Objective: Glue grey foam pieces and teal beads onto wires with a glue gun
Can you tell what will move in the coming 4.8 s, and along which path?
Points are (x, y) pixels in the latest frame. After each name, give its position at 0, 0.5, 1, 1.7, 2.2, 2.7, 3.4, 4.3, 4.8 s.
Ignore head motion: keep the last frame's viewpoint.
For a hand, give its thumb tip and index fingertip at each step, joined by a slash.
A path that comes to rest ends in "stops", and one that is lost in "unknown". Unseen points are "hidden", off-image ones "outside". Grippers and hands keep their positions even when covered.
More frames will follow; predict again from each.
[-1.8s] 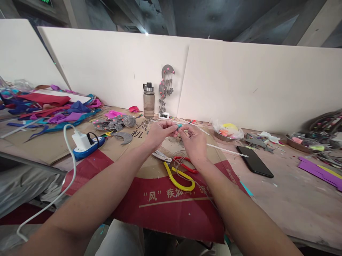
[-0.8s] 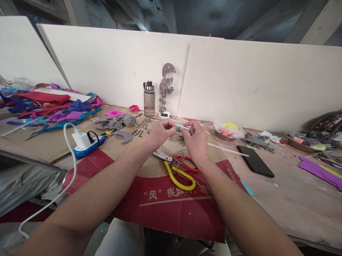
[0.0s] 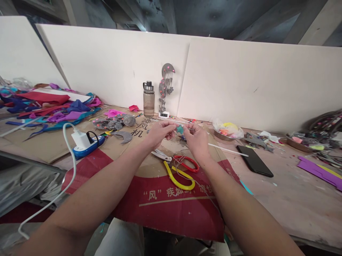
small teal piece on grey string: (180, 129) (179, 130) (177, 131) (163, 118) (156, 110) (162, 117) (163, 118) (163, 118) (170, 124)
blue hot glue gun: (183, 140) (183, 140) (183, 140) (183, 140) (188, 129) (192, 119) (184, 122) (189, 119) (199, 136)
left hand: (179, 127)/(179, 130) (182, 129)/(176, 131) (176, 131)/(174, 131) (162, 117)/(160, 118) (156, 108)/(153, 111) (163, 114)/(160, 116) (163, 114)/(161, 116) (164, 115)/(161, 117) (171, 121)/(168, 123)
right hand: (184, 127)/(182, 130) (182, 129)/(180, 129) (180, 130)/(179, 128) (170, 137)/(167, 142) unknown

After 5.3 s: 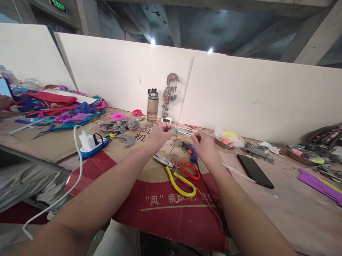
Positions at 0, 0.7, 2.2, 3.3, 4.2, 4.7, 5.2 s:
small teal piece on grey string: (176, 132) (179, 134) (181, 138) (181, 140) (169, 129) (146, 111) (162, 117)
left hand: (176, 131)/(173, 132) (178, 134)/(176, 135) (182, 138)/(179, 140) (181, 140)/(181, 140) (168, 127)/(166, 128) (145, 108)/(140, 113) (161, 115)/(158, 116)
right hand: (192, 137)/(193, 139) (183, 135)/(183, 137) (184, 137)/(183, 138) (184, 138)/(184, 140) (181, 139)/(179, 142) (188, 143)/(183, 152) (191, 152)/(192, 153)

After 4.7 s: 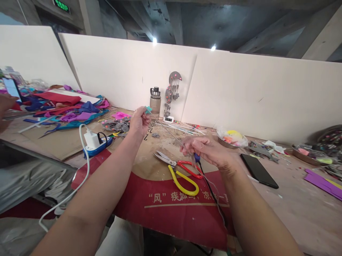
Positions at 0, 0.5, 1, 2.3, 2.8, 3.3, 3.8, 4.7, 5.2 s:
small teal piece on grey string: (149, 110) (165, 116) (170, 119) (172, 123) (172, 123) (171, 123) (171, 123) (176, 128) (181, 132)
blue hot glue gun: (196, 155) (192, 147) (199, 124) (189, 127) (189, 127) (189, 127) (188, 127) hidden hidden
left hand: (147, 107)/(143, 112) (163, 114)/(161, 115) (170, 117)/(168, 119) (172, 121)/(169, 123) (172, 121)/(169, 123) (172, 121)/(168, 124) (171, 120)/(168, 123) (174, 126)/(172, 127) (177, 132)/(179, 130)
right hand: (191, 142)/(186, 151) (193, 151)/(195, 152) (193, 133)/(195, 128) (187, 136)/(189, 128) stops

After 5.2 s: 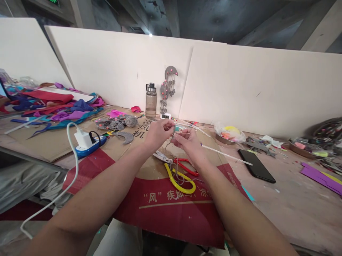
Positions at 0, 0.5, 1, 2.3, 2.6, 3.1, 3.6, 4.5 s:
left hand: (173, 129)/(175, 127) (177, 129)/(178, 128) (176, 129)/(176, 129) (177, 129)/(177, 130) (178, 128)/(178, 131) (179, 129)/(178, 132) stops
right hand: (174, 134)/(183, 132) (177, 133)/(181, 134) (182, 131)/(181, 133) (180, 131)/(181, 133) (181, 129)/(180, 134) (181, 130)/(182, 135) stops

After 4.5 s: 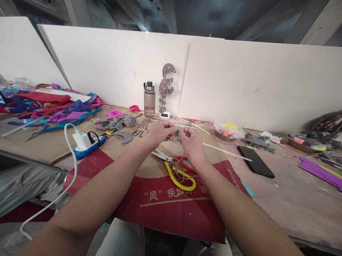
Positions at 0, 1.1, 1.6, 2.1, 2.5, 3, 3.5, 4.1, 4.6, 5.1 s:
small teal piece on grey string: (177, 132) (156, 118) (155, 111) (163, 117) (163, 118) (163, 119) (163, 119) (163, 118) (164, 118) (173, 125)
blue hot glue gun: hidden hidden (192, 143) (194, 119) (185, 119) (181, 122) (181, 122) (182, 121) (186, 120) (191, 138)
left hand: (178, 130)/(176, 132) (156, 115)/(154, 116) (153, 110)/(153, 112) (163, 115)/(162, 118) (163, 115)/(161, 118) (164, 115)/(161, 119) (164, 115)/(161, 118) (163, 115)/(161, 118) (163, 116)/(161, 119) (172, 123)/(170, 126)
right hand: (179, 130)/(179, 134) (176, 131)/(173, 135) (190, 144)/(200, 145) (189, 130)/(192, 124) (182, 131)/(183, 124) (179, 133)/(181, 125) (178, 133)/(181, 124) (179, 132)/(181, 127) (182, 130)/(183, 125) (190, 140)/(196, 144)

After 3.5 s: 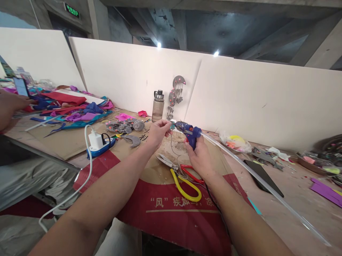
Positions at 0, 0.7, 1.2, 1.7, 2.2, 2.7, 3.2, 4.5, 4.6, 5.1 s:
small teal piece on grey string: (173, 127) (173, 126) (173, 126) (181, 134) (187, 137) (185, 138) (185, 139) (186, 142) stops
blue hot glue gun: (190, 132) (190, 131) (195, 130) (197, 148) hidden hidden hidden hidden hidden hidden
left hand: (174, 123)/(170, 126) (173, 124)/(171, 126) (173, 124)/(170, 126) (181, 131)/(178, 134) (184, 136)/(184, 137) (188, 135)/(183, 137) (188, 136)/(183, 138) (187, 142)/(186, 143) (187, 142)/(187, 144) (189, 137)/(187, 142)
right hand: (187, 141)/(190, 133) (188, 141)/(189, 136) (191, 140)/(192, 135) (196, 149)/(202, 154) (184, 140)/(190, 137) (189, 140)/(187, 138) (190, 140)/(187, 139) (189, 141)/(188, 144) stops

